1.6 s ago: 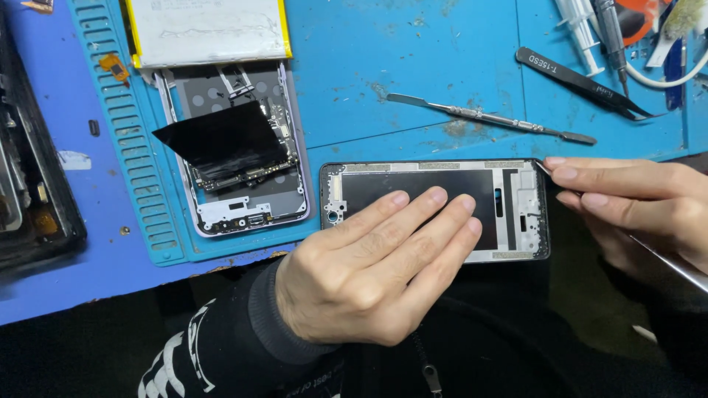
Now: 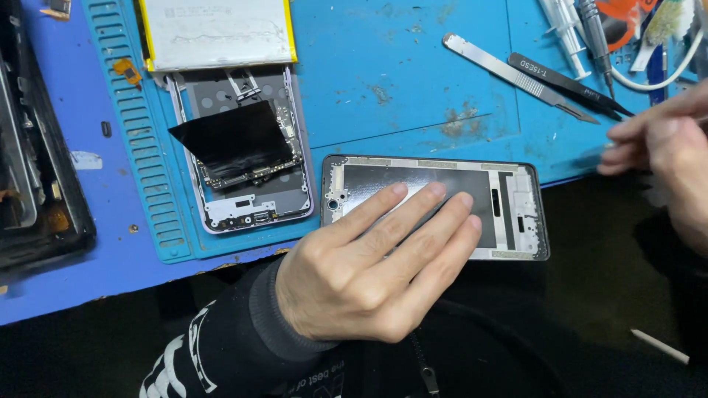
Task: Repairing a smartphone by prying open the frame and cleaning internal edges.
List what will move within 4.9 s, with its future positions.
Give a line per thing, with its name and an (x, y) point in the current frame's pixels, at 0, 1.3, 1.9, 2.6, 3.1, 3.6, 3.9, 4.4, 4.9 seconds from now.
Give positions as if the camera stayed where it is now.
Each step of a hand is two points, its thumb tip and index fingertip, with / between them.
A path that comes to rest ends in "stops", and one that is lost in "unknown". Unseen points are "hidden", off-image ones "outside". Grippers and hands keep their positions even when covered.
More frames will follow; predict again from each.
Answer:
double-ended metal pry tool: hidden (634, 207) (621, 177) (649, 155) (657, 152) (636, 164) (635, 158) (599, 160) (608, 148)
right hand: (651, 113)/(625, 133) (562, 186)/(577, 182) (568, 174)/(567, 173) (586, 151)/(595, 145) (609, 149)/(588, 153) (566, 154)/(578, 161) (568, 150)/(579, 160) (544, 153)/(566, 147) (551, 143)/(559, 155)

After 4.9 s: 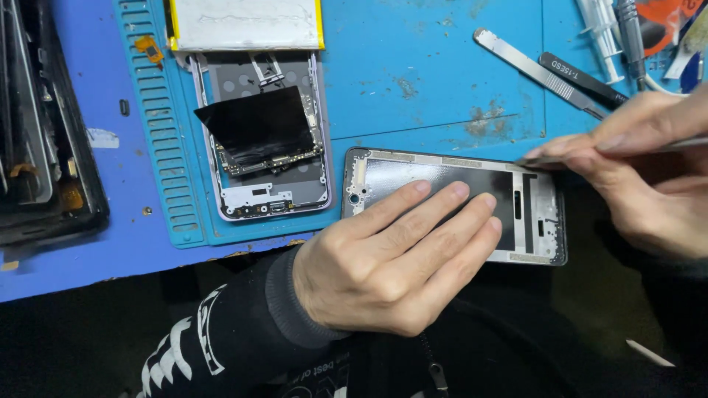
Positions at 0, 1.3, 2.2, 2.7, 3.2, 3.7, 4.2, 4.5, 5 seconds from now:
black and silver phone midframe: (455, 207) (437, 212) (424, 212) (422, 212) (421, 216) (413, 213) (415, 213) stops
double-ended metal pry tool: (653, 149) (579, 131) (525, 127) (502, 107) (556, 85) (525, 128) (517, 126) (496, 124) (485, 146)
left hand: (460, 249)/(487, 217) (454, 259)/(468, 226) (447, 265)/(451, 230) (446, 266)/(451, 231) (439, 268)/(443, 229) (437, 262)/(438, 231) stops
right hand: (575, 144)/(583, 156) (503, 136)/(549, 118) (454, 134)/(485, 108) (441, 120)/(459, 98) (491, 102)/(476, 97) (458, 125)/(488, 115) (441, 119)/(444, 121) (427, 121)/(440, 106) (416, 137)/(433, 130)

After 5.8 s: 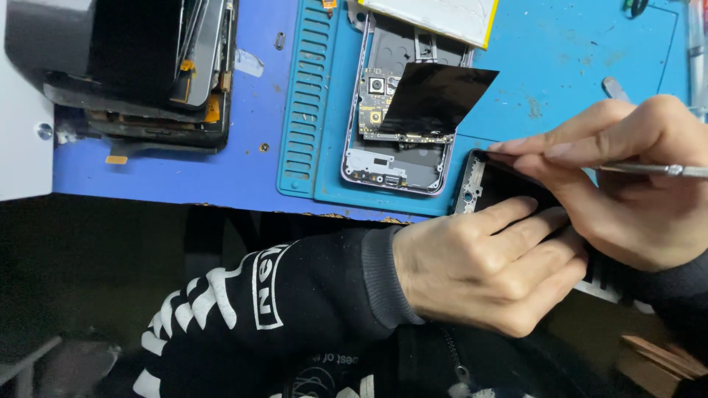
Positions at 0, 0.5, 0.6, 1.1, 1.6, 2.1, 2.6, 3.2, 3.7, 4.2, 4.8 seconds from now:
black and silver phone midframe: (538, 226) (535, 225) (538, 224) (537, 224) (537, 224) (539, 223) (539, 225) (541, 225) (540, 225) (548, 230) (557, 227)
double-ended metal pry tool: (622, 167) (622, 160) (639, 152) (623, 182) (624, 164) (636, 184) (646, 176) (661, 185) (627, 168) (700, 171) (661, 288)
left hand: (556, 275)/(564, 245) (552, 272)/(557, 246) (551, 272)/(557, 247) (551, 272)/(558, 247) (552, 272)/(555, 248) (552, 275)/(554, 252) (549, 274)/(557, 248) (553, 273)/(564, 247) (552, 278)/(570, 247) (558, 274)/(576, 247) (562, 265)/(591, 247)
right hand: (540, 155)/(584, 141) (545, 152)/(590, 134) (557, 149)/(594, 138) (544, 168)/(593, 153) (546, 161)/(590, 139) (546, 161)/(595, 145) (557, 165)/(606, 144) (562, 166)/(606, 151) (555, 157)/(602, 143) (675, 182)/(681, 167) (608, 251)/(610, 245)

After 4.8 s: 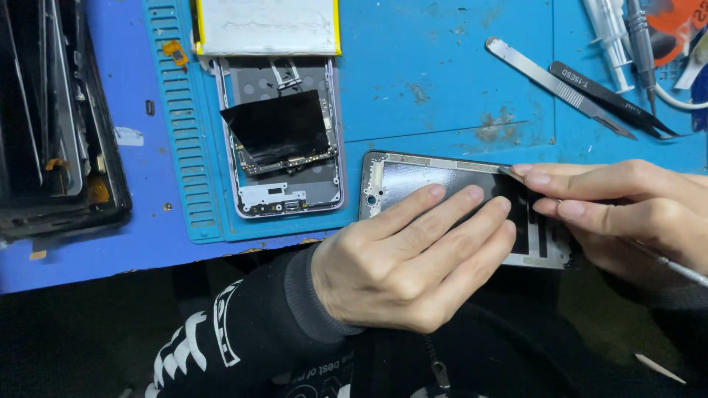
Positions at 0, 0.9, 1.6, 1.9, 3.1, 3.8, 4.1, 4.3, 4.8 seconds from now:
black and silver phone midframe: (465, 210) (446, 216) (452, 218) (450, 219) (435, 219) (508, 260) (470, 289) (466, 283) (480, 248)
double-ended metal pry tool: (624, 237) (577, 238) (585, 229) (558, 220) (496, 209) (672, 122) (675, 174) (661, 200) (644, 198)
left hand: (477, 250)/(502, 224) (468, 269)/(486, 233) (465, 275)/(481, 235) (463, 277)/(480, 233) (452, 268)/(453, 234) (504, 307)/(504, 313) (467, 341)/(464, 337) (461, 332)/(489, 297) (488, 260)/(517, 227)
right hand: (566, 205)/(560, 202) (528, 215)/(512, 193) (520, 226)/(491, 193) (483, 197)/(481, 189) (449, 201)/(429, 190) (663, 116)/(644, 112) (603, 141)/(617, 132) (575, 167)/(607, 152) (561, 163)/(595, 160)

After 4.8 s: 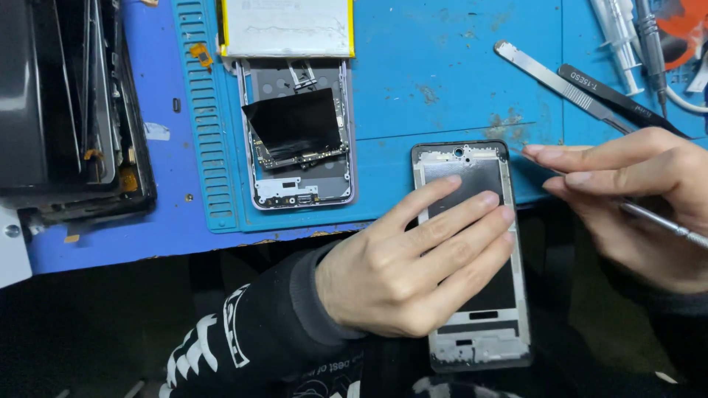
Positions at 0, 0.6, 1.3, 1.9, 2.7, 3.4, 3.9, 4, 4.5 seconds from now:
black and silver phone midframe: (470, 254) (460, 253) stops
double-ended metal pry tool: (637, 210) (616, 216) (613, 217) (605, 209) (587, 214) (617, 210) (626, 214) (623, 213) (605, 204)
left hand: (478, 266)/(506, 235) (468, 270)/(489, 243) (465, 270)/(484, 243) (466, 272)/(482, 246) (460, 278)/(481, 244) stops
right hand: (557, 173)/(588, 171) (558, 181)/(554, 186) (554, 182)/(544, 183) (539, 181)/(553, 178) (546, 200)/(517, 187) (547, 181)/(565, 179) (562, 178)/(578, 181) (564, 184)/(577, 181) (546, 187)/(554, 181)

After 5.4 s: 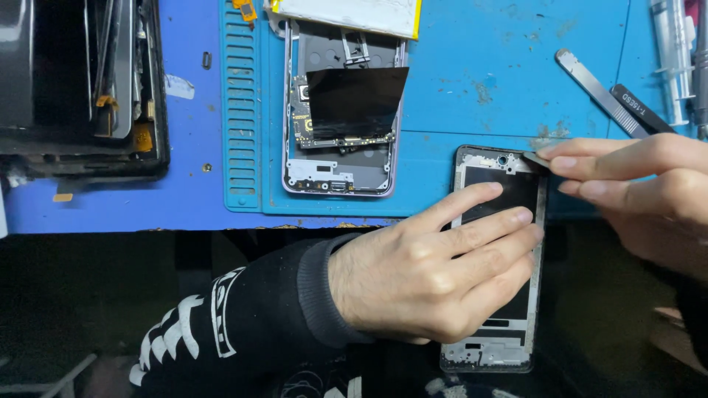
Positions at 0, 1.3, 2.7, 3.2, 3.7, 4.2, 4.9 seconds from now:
double-ended metal pry tool: (645, 213) (602, 228) (602, 209) (604, 221) (616, 212) (618, 206) (610, 164)
left hand: (496, 283)/(522, 255) (484, 290)/(520, 254) (484, 288)/(515, 252) (484, 287)/(510, 251) (481, 290)/(513, 253) (477, 289)/(510, 253) (479, 288)/(507, 254)
right hand: (564, 198)/(587, 192) (550, 203)/(538, 185) (542, 197)/(530, 183) (527, 182)/(530, 174) (533, 177)/(538, 170) (535, 177)/(533, 171) (548, 177)/(535, 180)

